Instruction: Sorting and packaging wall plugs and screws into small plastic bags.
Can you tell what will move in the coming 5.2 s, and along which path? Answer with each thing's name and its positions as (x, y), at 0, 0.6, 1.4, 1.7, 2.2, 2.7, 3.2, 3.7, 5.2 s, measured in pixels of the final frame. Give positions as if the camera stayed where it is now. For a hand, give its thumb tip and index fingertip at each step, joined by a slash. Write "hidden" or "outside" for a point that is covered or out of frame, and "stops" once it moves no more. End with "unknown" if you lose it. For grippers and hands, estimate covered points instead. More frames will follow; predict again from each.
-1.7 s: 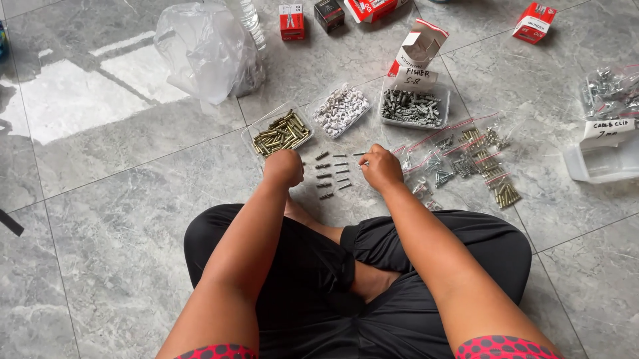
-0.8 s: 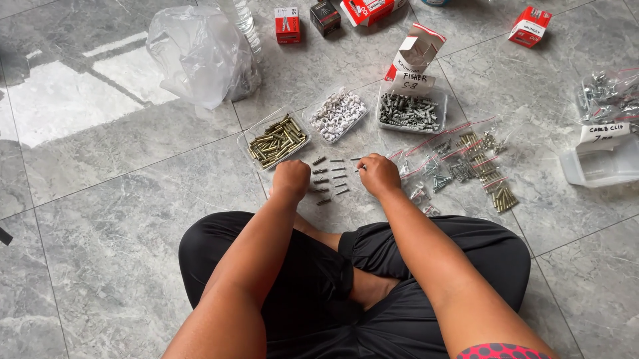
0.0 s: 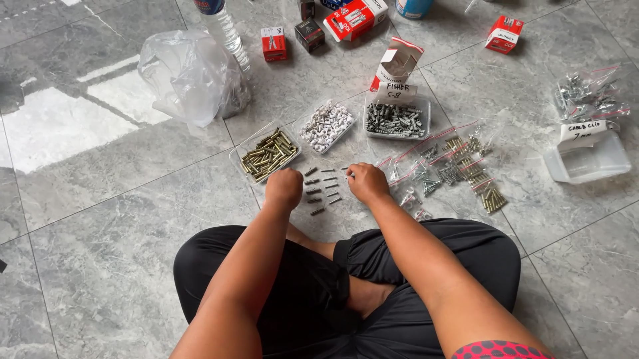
left hand: (291, 188)/(295, 190) (322, 186)/(322, 178) (332, 176)/(331, 170) stops
right hand: (352, 178)/(350, 177) (339, 166)/(336, 162) (386, 126)/(386, 110) (390, 127)/(394, 118) (380, 127)/(384, 105) (390, 127)/(389, 109) (403, 121)/(395, 105) (388, 126)/(391, 119) (390, 122)/(391, 119)

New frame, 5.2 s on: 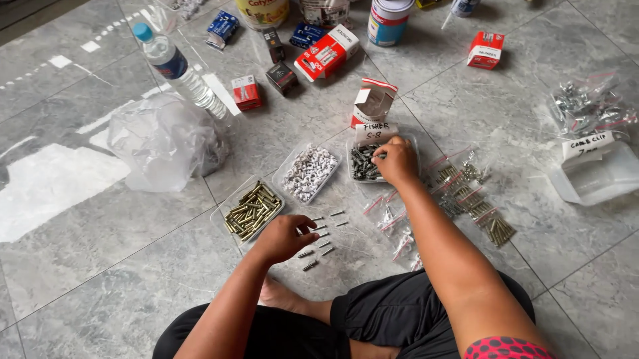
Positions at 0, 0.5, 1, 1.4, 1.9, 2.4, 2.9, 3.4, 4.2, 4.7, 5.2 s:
left hand: (314, 238)/(314, 230) (316, 237)/(316, 228) (315, 237)/(315, 228) (315, 238)/(314, 228) (314, 239)/(314, 229) (316, 240)/(316, 230) (325, 256)/(325, 250) (318, 276)/(316, 267) (336, 286)/(332, 278) (338, 284)/(335, 280) (308, 271)/(306, 267)
right hand: (376, 159)/(376, 157) (392, 146)/(387, 143) (384, 158)/(374, 158) (378, 160)/(375, 159) (378, 163)/(375, 162) (388, 143)/(388, 144) (330, 231)/(335, 235) (318, 246)/(320, 249) (330, 256)/(310, 239) (321, 254)/(305, 240) (309, 253)/(309, 247)

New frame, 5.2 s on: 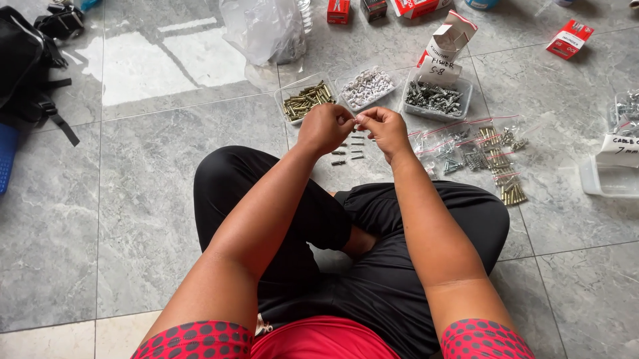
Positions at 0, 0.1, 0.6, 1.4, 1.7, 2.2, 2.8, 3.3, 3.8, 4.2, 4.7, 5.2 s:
small silver screw: (356, 121) (356, 121) (375, 125) (374, 148) (377, 151) (377, 146) stops
grey wall plug: (352, 121) (353, 121) hidden hidden hidden hidden hidden (317, 139) stops
left hand: (353, 124)/(352, 125) (354, 124)/(351, 124) (334, 145)/(333, 142) (320, 144)/(321, 148) (319, 144)/(320, 148) (319, 141)/(321, 146) (319, 141)/(320, 145) (320, 108)/(315, 109) (285, 117)/(282, 114) (284, 127)/(280, 127) stops
right hand: (357, 117)/(358, 115) (357, 118)/(359, 118) (377, 118)/(376, 114) (375, 147)/(372, 147) (381, 150)/(375, 148) (376, 145)/(373, 144) (372, 141)/(371, 141) (396, 116)/(401, 130) (427, 145)/(428, 146) (429, 149)/(430, 150) stops

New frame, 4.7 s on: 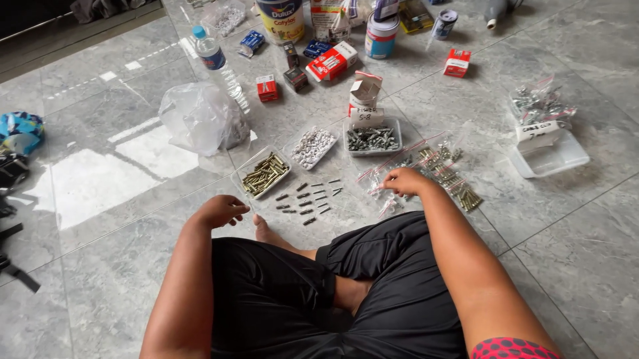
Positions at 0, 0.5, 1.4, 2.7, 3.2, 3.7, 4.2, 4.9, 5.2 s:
handful of grey wall plugs: hidden hidden hidden hidden hidden hidden (380, 128) (378, 145) (380, 140)
left hand: (248, 210)/(244, 210) (248, 210)/(246, 209) (250, 208)/(247, 207) (265, 192)/(263, 189) (300, 183)/(301, 178) (303, 189)/(303, 182) (304, 190)/(304, 184) (288, 189)/(301, 180) (288, 187)/(301, 177)
right hand: (382, 187)/(384, 186) (384, 187)/(385, 187) (384, 184)/(385, 182) (357, 146)/(366, 145) (371, 144)/(369, 145) (371, 145)/(373, 148) (374, 128)/(376, 127) (379, 147)/(375, 144) (381, 142)/(378, 142)

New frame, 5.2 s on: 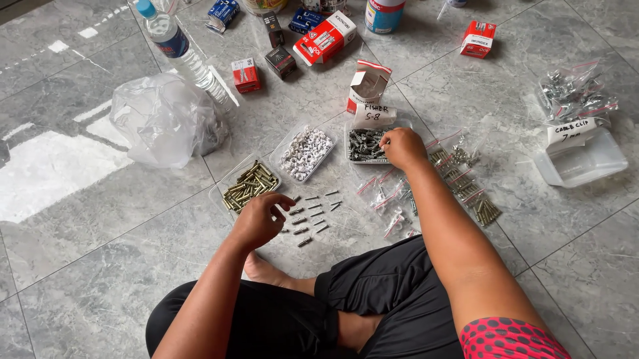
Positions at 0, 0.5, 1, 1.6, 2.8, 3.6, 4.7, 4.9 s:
handful of grey wall plugs: (384, 146) (379, 150) (378, 150) (378, 150) (318, 224) (308, 229) (311, 225) (309, 221)
left hand: (277, 223)/(292, 208) (273, 217)/(291, 210) (273, 220)/(291, 207) (279, 212)/(283, 200) (283, 225)/(286, 215) (301, 234)/(298, 226) (308, 232)/(302, 229) (303, 229)/(303, 228)
right hand: (386, 147)/(382, 148) (378, 151)/(376, 151) (378, 155)/(375, 151) (378, 153)/(374, 152) (312, 209)/(310, 207) (305, 214)/(302, 213) (310, 204)/(311, 204) (311, 204)/(312, 202)

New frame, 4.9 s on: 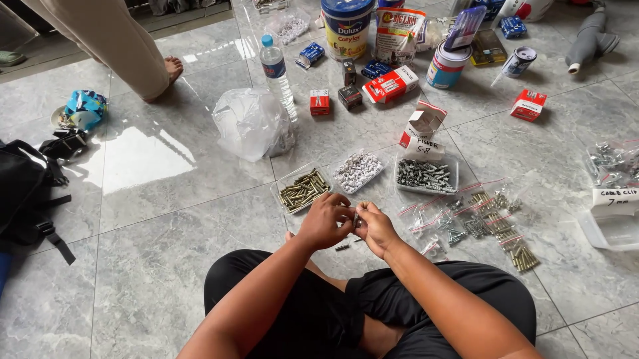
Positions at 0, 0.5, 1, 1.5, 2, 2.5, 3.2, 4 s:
handful of grey wall plugs: (355, 220) (341, 214) hidden hidden hidden hidden hidden (334, 220)
left hand: (352, 222)/(351, 222) (347, 218)/(345, 215) (319, 234)/(320, 234) (317, 239)/(317, 240) (319, 236)/(318, 239) (318, 237)/(317, 239) (319, 237)/(317, 238) (342, 231)/(336, 229)
right hand: (358, 209)/(359, 208) (363, 201)/(363, 201) (378, 217)/(375, 210) (378, 229)/(374, 227) (378, 231)/(373, 230) (379, 228)/(375, 229) (376, 228)/(373, 229) (424, 164)/(423, 161)

